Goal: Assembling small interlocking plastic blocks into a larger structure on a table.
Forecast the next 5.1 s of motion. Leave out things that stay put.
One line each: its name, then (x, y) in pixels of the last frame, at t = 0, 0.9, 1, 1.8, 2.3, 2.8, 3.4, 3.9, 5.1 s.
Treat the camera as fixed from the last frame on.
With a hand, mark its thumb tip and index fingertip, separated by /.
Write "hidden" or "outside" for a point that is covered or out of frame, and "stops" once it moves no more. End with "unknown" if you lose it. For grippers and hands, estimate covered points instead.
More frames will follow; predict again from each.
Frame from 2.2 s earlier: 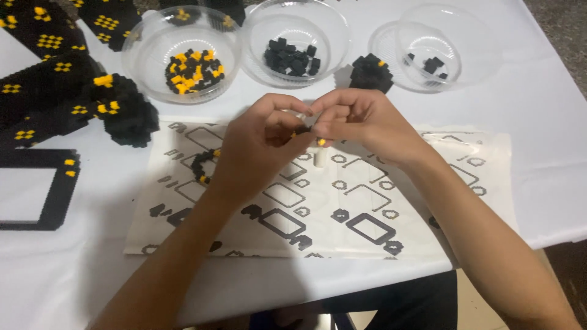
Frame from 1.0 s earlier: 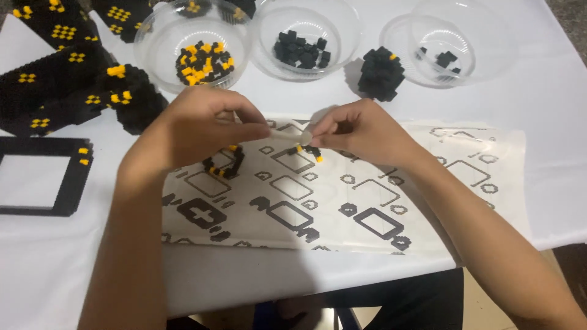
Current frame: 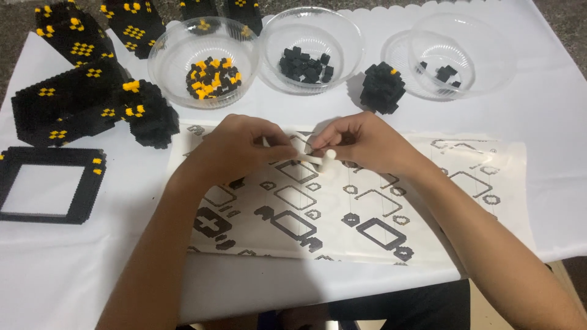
small white plastic mallet: (312, 159) (309, 150) (313, 146) (310, 147) (304, 151) (301, 131) (294, 132) (305, 159) (305, 159)
small L-shaped black and yellow block assembly: (316, 163) (311, 162) (312, 161) (313, 160) (311, 163) (308, 160) (315, 163) (327, 115) (327, 109)
left hand: (294, 154)/(291, 151) (293, 145)/(287, 145) (297, 142)/(291, 147) (295, 138)/(292, 142) (286, 152)/(285, 149) (281, 123)/(286, 124) (279, 117)/(281, 113) (221, 64)/(226, 48) (224, 63)/(237, 57)
right hand: (320, 154)/(310, 147) (318, 151)/(310, 147) (321, 150)/(310, 149) (324, 147)/(312, 147) (322, 148)/(309, 149) (313, 169)/(310, 143) (315, 169)/(304, 160) (333, 116)/(321, 114) (331, 110)/(321, 110)

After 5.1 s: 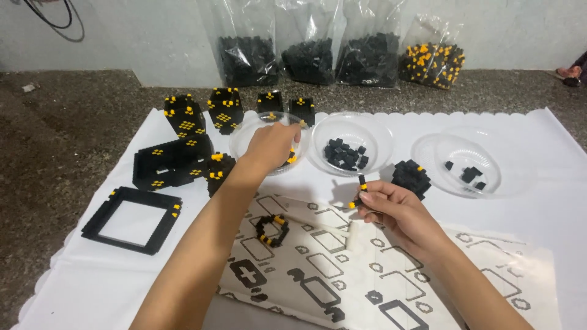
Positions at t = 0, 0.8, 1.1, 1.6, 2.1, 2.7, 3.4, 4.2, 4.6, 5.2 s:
small L-shaped black and yellow block assembly: (360, 194) (362, 193) (362, 193) (381, 183) (386, 181) (384, 188) (383, 190) (378, 193) (376, 190) (379, 188)
left hand: (283, 147)/(293, 144) (278, 145)/(290, 144) (282, 150)/(294, 147) (279, 147)/(293, 146) (348, 202)/(349, 195) (344, 191)/(345, 184) (353, 199)/(352, 193) (351, 203)/(348, 188) (351, 201)/(349, 188) (348, 196)/(351, 189)
right hand: (364, 196)/(355, 194) (366, 195)/(357, 193) (366, 197)/(356, 193) (382, 186)/(376, 182) (387, 181)/(387, 184) (382, 195)/(376, 185) (380, 196)/(375, 187) (374, 197)/(366, 189) stops

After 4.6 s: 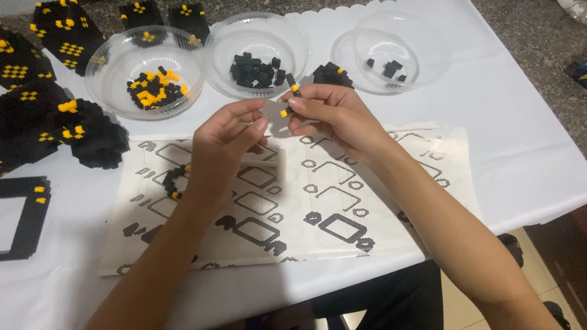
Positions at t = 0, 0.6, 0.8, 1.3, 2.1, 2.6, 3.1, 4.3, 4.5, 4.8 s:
small white plastic mallet: (265, 164) (265, 164) (265, 164) (265, 164) (265, 164) (265, 164) (265, 164) (273, 171) (267, 162) (258, 146)
small L-shaped black and yellow block assembly: (293, 100) (295, 97) (295, 95) (291, 100) (289, 107) (289, 107) (288, 110) (285, 126) (283, 140) (278, 160)
tiny black block: (260, 114) (265, 110) (266, 112) (268, 117) (269, 120) (268, 120) (268, 123) (276, 141) (277, 156) (272, 173)
left hand: (264, 120)/(261, 105) (259, 115)/(263, 106) (259, 118)/(262, 108) (267, 122)/(264, 116) (267, 123)/(260, 116) (268, 125)/(260, 114) (269, 127)/(263, 115) (264, 176)/(268, 161) (260, 162)/(275, 159) (240, 143)/(252, 143)
right hand: (293, 103)/(285, 103) (292, 103)/(283, 98) (291, 105)/(282, 98) (289, 110)/(278, 101) (284, 115)/(276, 109) (284, 120)/(276, 111) (284, 123)/(276, 113) (286, 126)/(282, 123) (286, 135)/(280, 136) (279, 152)/(272, 142)

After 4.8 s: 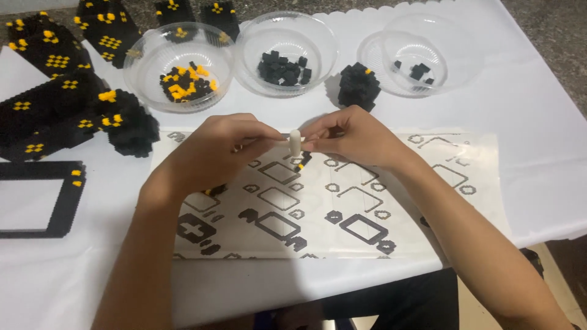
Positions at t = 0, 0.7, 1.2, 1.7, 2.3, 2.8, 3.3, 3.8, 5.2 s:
small white plastic mallet: (286, 142) (290, 160) (290, 160) (298, 160) (304, 153) (305, 153) (305, 142) (302, 137) (297, 138)
tiny black block: (298, 171) (300, 175) (303, 174) (306, 175) stops
left hand: (271, 139)/(283, 139) (281, 159)/(291, 152) (280, 161)/(288, 151) (296, 156)/(303, 148) (293, 155)/(296, 149) (296, 152)/(297, 149) (296, 145)/(298, 146) (294, 138)/(299, 138) (294, 141)/(292, 148)
right hand: (306, 150)/(300, 139) (305, 155)/(295, 142) (305, 154)/(297, 144) (309, 151)/(300, 142) (309, 152)/(298, 141) (310, 151)/(298, 142) (313, 135)/(300, 138) stops

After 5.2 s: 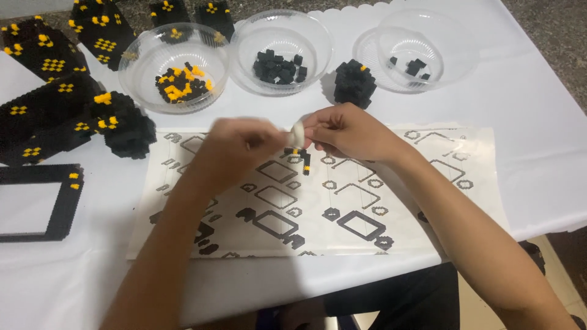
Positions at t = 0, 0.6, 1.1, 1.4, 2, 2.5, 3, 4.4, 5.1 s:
small white plastic mallet: (292, 136) (300, 165) (266, 128) (264, 157) stops
small L-shaped black and yellow block assembly: (304, 156) (301, 153) (301, 163) (293, 137) (293, 118) (293, 121) (299, 112) stops
tiny black block: (306, 172) (308, 176) (309, 180) (297, 159) hidden hidden hidden hidden hidden
left hand: (289, 139)/(287, 145) (292, 168)/(297, 165) (272, 126)/(250, 128) (271, 116)/(276, 116) (277, 114)/(279, 109) (292, 128)/(287, 120) (282, 62)/(285, 45) (261, 73)/(282, 57) (262, 73)/(275, 54)
right hand: (308, 132)/(300, 144) (302, 143)/(295, 139) (302, 174)/(291, 155) (299, 148)/(287, 115) (301, 121)/(295, 117) (302, 123)/(294, 119) (302, 114)/(296, 112) stops

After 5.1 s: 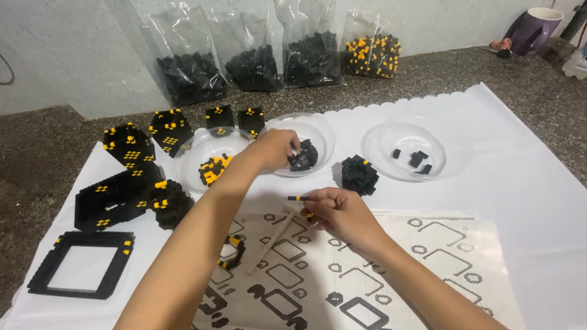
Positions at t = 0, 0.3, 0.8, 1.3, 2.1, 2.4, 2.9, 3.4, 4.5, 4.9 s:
small L-shaped black and yellow block assembly: (305, 203) (305, 202) (305, 203) (305, 202) (306, 205) (306, 204) (317, 193) (318, 186) (313, 193) (312, 192)
tiny black block: hidden hidden hidden hidden hidden hidden hidden (295, 207) (307, 212) (307, 211)
left hand: (281, 164)/(294, 149) (288, 150)/(294, 142) (304, 170)/(314, 154) (303, 167)/(321, 152) (302, 157)/(313, 148) (303, 142)/(311, 139) (294, 199)/(295, 191) (298, 212)/(296, 202) (305, 215)/(303, 206) (302, 212)/(303, 205)
right hand: (307, 204)/(302, 201) (306, 205)/(302, 200) (305, 204)/(300, 201) (305, 205)/(301, 201) (307, 208)/(303, 204) (312, 205)/(304, 203) (320, 205)/(315, 193) (323, 201)/(319, 187) (318, 205)/(314, 196) (320, 206)/(315, 197)

